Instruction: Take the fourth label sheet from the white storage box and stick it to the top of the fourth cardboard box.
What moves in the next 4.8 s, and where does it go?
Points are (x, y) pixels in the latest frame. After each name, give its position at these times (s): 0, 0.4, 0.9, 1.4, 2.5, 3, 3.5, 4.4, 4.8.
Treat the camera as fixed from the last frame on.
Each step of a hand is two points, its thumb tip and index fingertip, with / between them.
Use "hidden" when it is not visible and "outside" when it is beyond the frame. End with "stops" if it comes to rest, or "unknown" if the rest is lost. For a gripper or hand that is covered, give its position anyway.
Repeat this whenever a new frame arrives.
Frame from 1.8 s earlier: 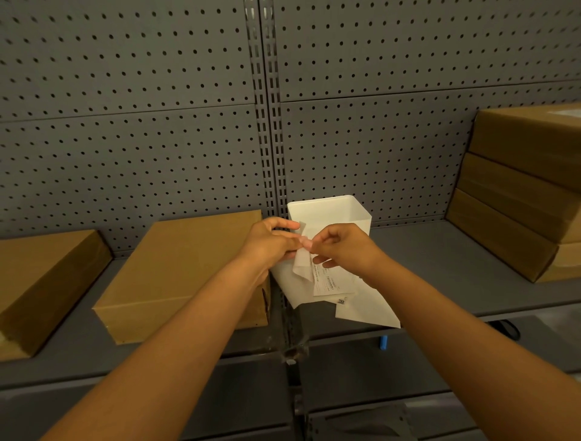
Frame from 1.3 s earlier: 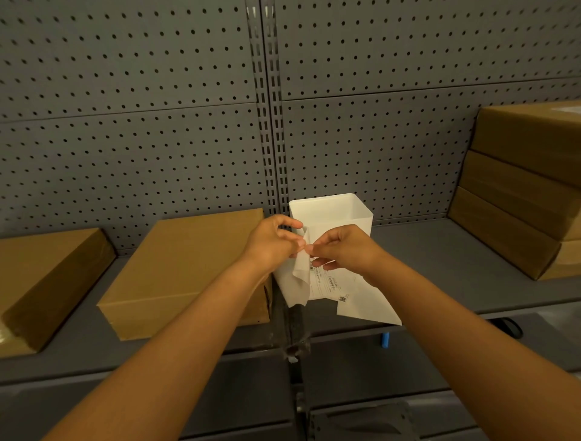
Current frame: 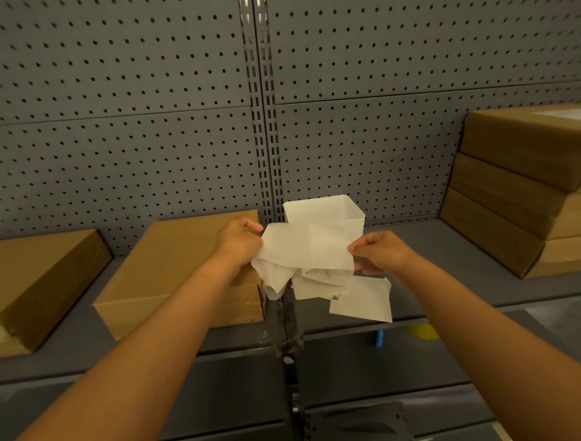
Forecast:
white printed shipping label: (329, 247) (347, 261) (338, 226) (335, 223) (220, 215) (180, 208) (169, 207) (197, 239) (198, 241)
glossy white backing paper: (283, 251) (270, 250) (293, 266) (302, 280) (252, 269) stops
left hand: (256, 240)/(261, 230) (236, 236)/(247, 226) (300, 234)/(299, 226) (315, 245)/(315, 228) (197, 229)/(198, 237) (152, 224)/(150, 222) (139, 217)/(137, 219) (172, 245)/(163, 252) (174, 248)/(158, 250)
right hand: (349, 247)/(350, 252) (375, 255)/(376, 261) (364, 210)/(360, 211) (357, 212)/(355, 212) (248, 213)/(251, 220) (211, 210)/(211, 217) (200, 209)/(201, 218) (221, 238)/(228, 244) (223, 238)/(233, 244)

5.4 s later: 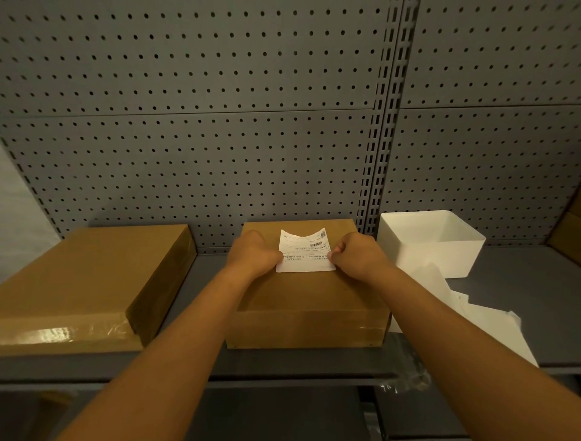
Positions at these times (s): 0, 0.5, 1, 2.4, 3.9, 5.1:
white printed shipping label: (305, 251) (305, 252) (302, 254) (304, 251) (303, 249) (296, 261)
left hand: (276, 257)/(265, 257) (276, 257)/(267, 257) (283, 263)/(287, 263) (295, 254)/(303, 240) (301, 251)/(302, 236) (271, 266)/(272, 270)
right hand: (331, 249)/(338, 257) (332, 249)/(339, 249) (325, 261)/(319, 266) (312, 258)/(307, 244) (305, 255)/(304, 236) (339, 270)/(329, 261)

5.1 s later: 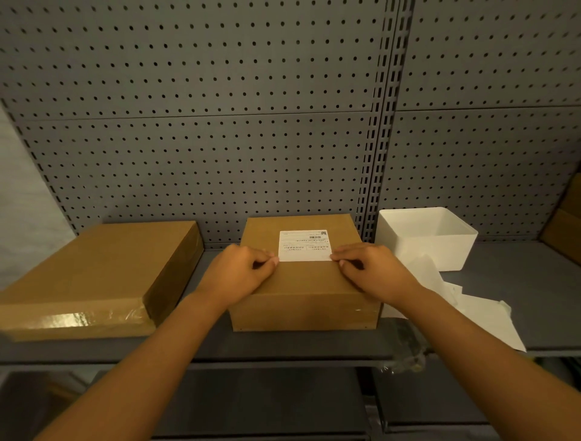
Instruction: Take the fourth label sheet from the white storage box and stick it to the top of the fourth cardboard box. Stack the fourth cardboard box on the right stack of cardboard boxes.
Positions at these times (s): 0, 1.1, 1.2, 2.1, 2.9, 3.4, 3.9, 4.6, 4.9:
square brown cardboard box: (304, 274) (304, 274) (304, 274) (304, 274) (304, 188) (509, 122) outside outside outside
white printed shipping label: (304, 246) (304, 246) (304, 246) (304, 246) (311, 168) (504, 105) outside outside outside
left hand: (276, 257)/(276, 261) (280, 249)/(281, 229) (290, 249)/(291, 228) (251, 258)/(241, 262) (242, 177)/(217, 152) (389, 126)/(342, 96) (555, 75)/(492, 47) outside outside
right hand: (339, 261)/(330, 253) (316, 245)/(317, 233) (304, 247)/(302, 232) (336, 256)/(351, 254) (372, 190)/(386, 173) (552, 136)/(561, 113) outside outside outside

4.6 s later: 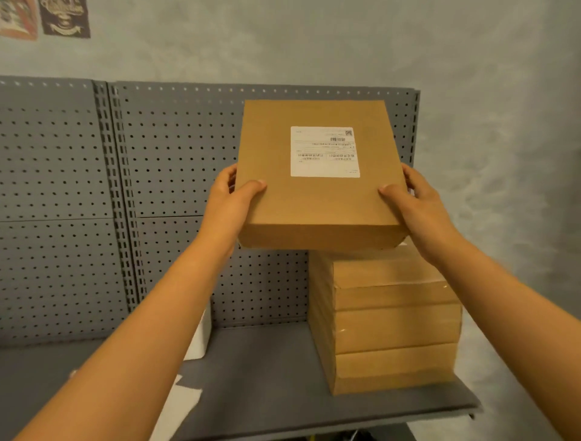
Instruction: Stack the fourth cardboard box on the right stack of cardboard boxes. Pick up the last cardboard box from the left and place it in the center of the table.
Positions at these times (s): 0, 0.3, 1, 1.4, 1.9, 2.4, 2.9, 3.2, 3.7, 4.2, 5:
square brown cardboard box: (320, 176) (379, 190) (398, 219) (399, 225) (398, 224) (362, 219) (362, 219) hidden hidden hidden hidden
white printed shipping label: (324, 152) (382, 163) (398, 189) (398, 196) (398, 196) (397, 198) hidden hidden hidden hidden hidden
left hand: (260, 178)/(247, 163) (322, 191)/(295, 176) (348, 197)/(329, 197) (348, 196)/(339, 204) (348, 189)/(332, 197) (240, 251)/(235, 226) (20, 330)/(44, 290) outside outside outside outside
right hand: (382, 182)/(386, 164) (434, 184)/(443, 170) (448, 195)/(442, 189) (446, 195)/(439, 195) (452, 188)/(447, 183) (278, 247)/(263, 212) (117, 321)/(100, 287) (24, 336)/(17, 300) outside outside outside

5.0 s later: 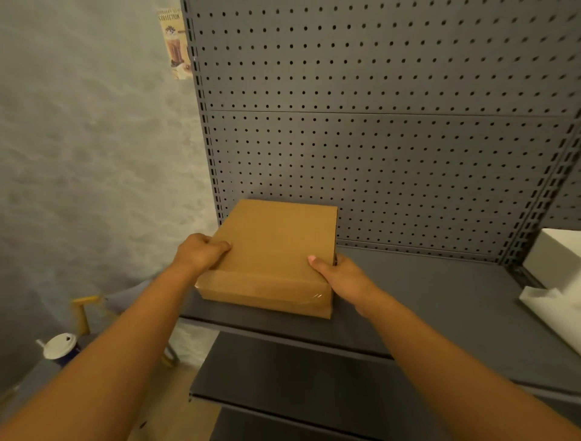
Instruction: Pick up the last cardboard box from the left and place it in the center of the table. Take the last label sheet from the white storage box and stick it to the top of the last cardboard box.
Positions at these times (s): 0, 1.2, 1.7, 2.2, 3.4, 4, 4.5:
taped brown cardboard box: (272, 256) (463, 289) (461, 292) (461, 290) (467, 287) stops
left hand: (229, 240)/(221, 249) (437, 266)/(398, 256) (428, 267)/(395, 264) (428, 267)/(392, 250) outside (580, 279)/outside outside
right hand: (308, 255)/(313, 256) (535, 283)/(545, 270) (522, 280)/(529, 273) (516, 276)/(531, 268) outside outside outside

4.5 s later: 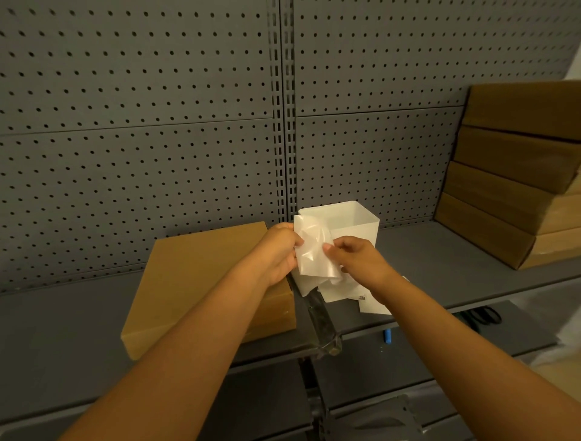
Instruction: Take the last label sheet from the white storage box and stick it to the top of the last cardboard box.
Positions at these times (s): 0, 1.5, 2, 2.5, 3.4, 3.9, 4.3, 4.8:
white printed shipping label: (315, 247) (325, 253) (328, 251) (328, 253) (330, 251) (346, 246) (363, 248) (389, 246)
glossy white backing paper: (313, 247) (324, 253) (327, 251) (327, 253) (329, 252) (323, 250) (313, 252) (314, 252)
left hand: (302, 244)/(309, 229) (317, 240)/(319, 235) (327, 253)/(323, 233) (325, 256)/(321, 235) (325, 251)/(322, 231) (307, 249)/(309, 233) (281, 248)/(287, 235) (279, 246)/(281, 232)
right hand: (326, 242)/(325, 249) (328, 251)/(337, 246) (336, 248)/(340, 246) (339, 251)/(340, 253) (338, 238)/(341, 246) (358, 232)/(355, 242) (384, 238)/(381, 248) (403, 231)/(400, 239)

